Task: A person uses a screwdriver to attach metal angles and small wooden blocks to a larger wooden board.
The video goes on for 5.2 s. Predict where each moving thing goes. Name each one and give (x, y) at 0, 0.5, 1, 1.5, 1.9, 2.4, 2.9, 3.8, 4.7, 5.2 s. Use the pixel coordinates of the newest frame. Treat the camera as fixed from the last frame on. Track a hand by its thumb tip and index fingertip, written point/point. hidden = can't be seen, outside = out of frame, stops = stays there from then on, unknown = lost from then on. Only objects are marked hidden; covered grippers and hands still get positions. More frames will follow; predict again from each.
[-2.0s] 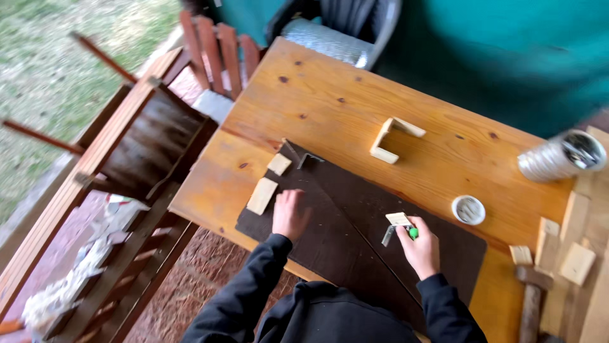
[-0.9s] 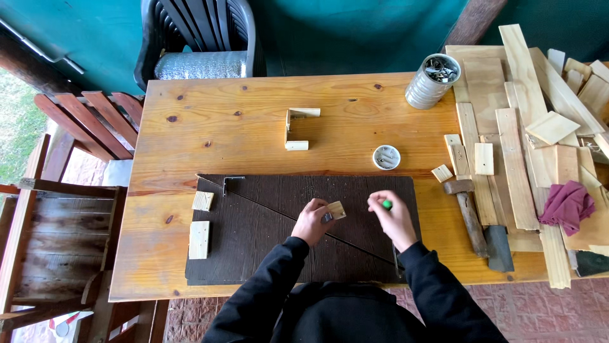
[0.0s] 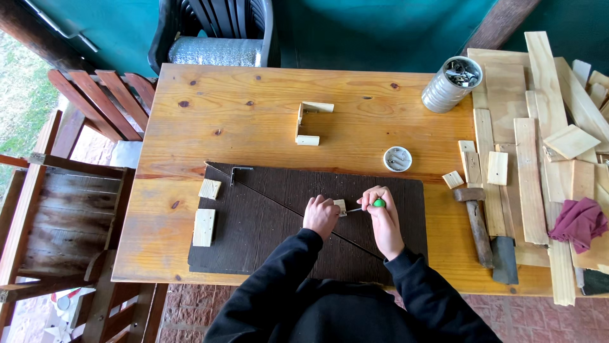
green-handled screwdriver: (369, 206) (371, 207) (370, 207) (370, 207) (366, 207) (367, 207) (363, 202) (358, 208) (364, 208) (380, 196)
right hand: (368, 207)/(372, 206) (377, 206)/(377, 207) (378, 207)/(378, 210) (378, 207)/(377, 210) (383, 196)/(373, 206) (379, 199)/(379, 203) (370, 204)/(366, 182) (368, 209)/(359, 191) (369, 207)/(370, 187) (372, 195)/(367, 186)

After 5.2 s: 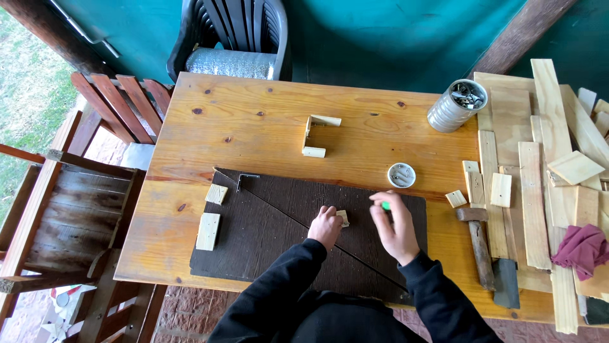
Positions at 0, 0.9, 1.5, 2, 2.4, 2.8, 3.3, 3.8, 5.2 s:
green-handled screwdriver: (384, 207) (412, 187) (414, 194) (365, 219) (364, 222) (363, 223) (361, 218) (354, 223) (362, 223)
right hand: (376, 206)/(372, 197) (405, 188)/(406, 185) (412, 183)/(413, 172) (363, 216)/(364, 209) (360, 220)/(362, 216) (355, 221)/(362, 218) (353, 219)/(363, 209) (347, 224)/(348, 217) (370, 226)/(363, 206)

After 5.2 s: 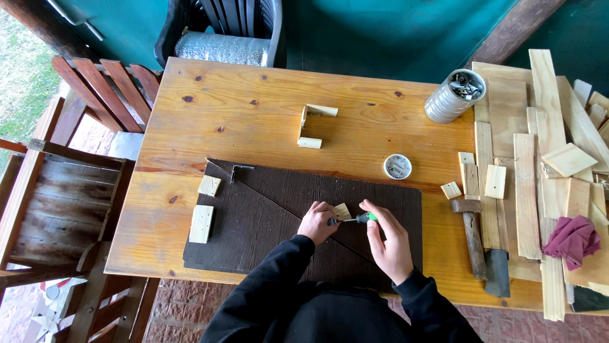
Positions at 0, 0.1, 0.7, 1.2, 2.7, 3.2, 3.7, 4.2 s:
green-handled screwdriver: (362, 218) (356, 221) (361, 218) (361, 218) (370, 225) (366, 223) (412, 190) (422, 179)
right hand: (370, 221)/(363, 200) (362, 224)/(357, 205) (369, 220)/(370, 198) (372, 220)/(365, 202) (349, 223)/(352, 222) (349, 219)/(349, 218) (397, 193)/(400, 189) (407, 175)/(412, 172)

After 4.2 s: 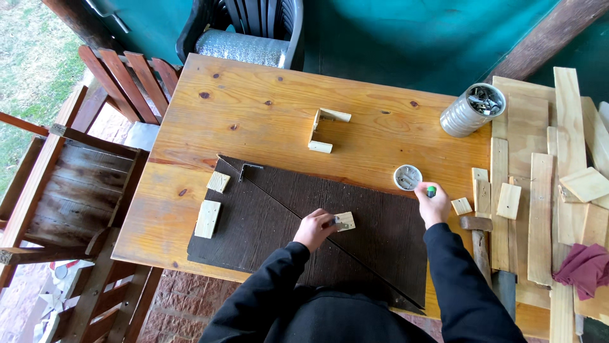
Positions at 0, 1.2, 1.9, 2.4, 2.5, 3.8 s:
green-handled screwdriver: (431, 192) (418, 223) (411, 223) (399, 229) (395, 229) (384, 222)
small wooden block with holes: (344, 221) (343, 219) (343, 219) (329, 213) (299, 198) (216, 177)
metal angle bracket: (332, 222) (242, 162) stops
left hand: (338, 227)/(335, 221) (247, 161)/(247, 153) (298, 185)/(299, 182) (336, 225)/(328, 204) (305, 205)/(297, 190) (266, 159)/(265, 146)
right hand: (416, 187)/(421, 184) (402, 215)/(404, 212) (395, 215)/(397, 214) (384, 222)/(385, 222) (380, 222)/(380, 222) (370, 217)/(369, 218)

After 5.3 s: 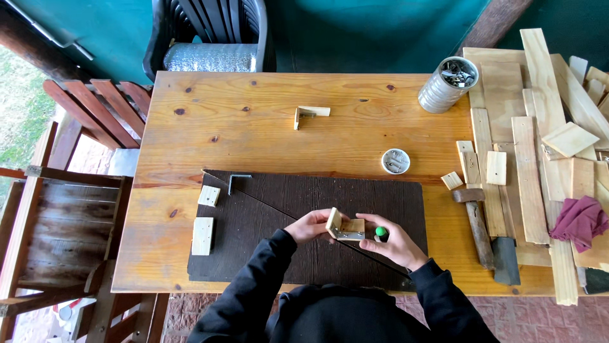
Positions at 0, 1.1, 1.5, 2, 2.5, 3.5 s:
green-handled screwdriver: (382, 234) (396, 215) (373, 216) (364, 216) (361, 213) (346, 216)
L-shaped pair of wooden blocks joined by a bracket: (344, 227) (339, 212) (340, 212) (341, 211) (341, 212) (335, 216)
left hand: (336, 225)/(347, 217) (335, 225)/(332, 202) (344, 223)/(336, 202) stops
right hand: (357, 242)/(357, 214) (387, 214)/(390, 207) (366, 215)/(369, 210) (355, 217)/(357, 210) (352, 215)/(353, 204) (341, 220)/(334, 203)

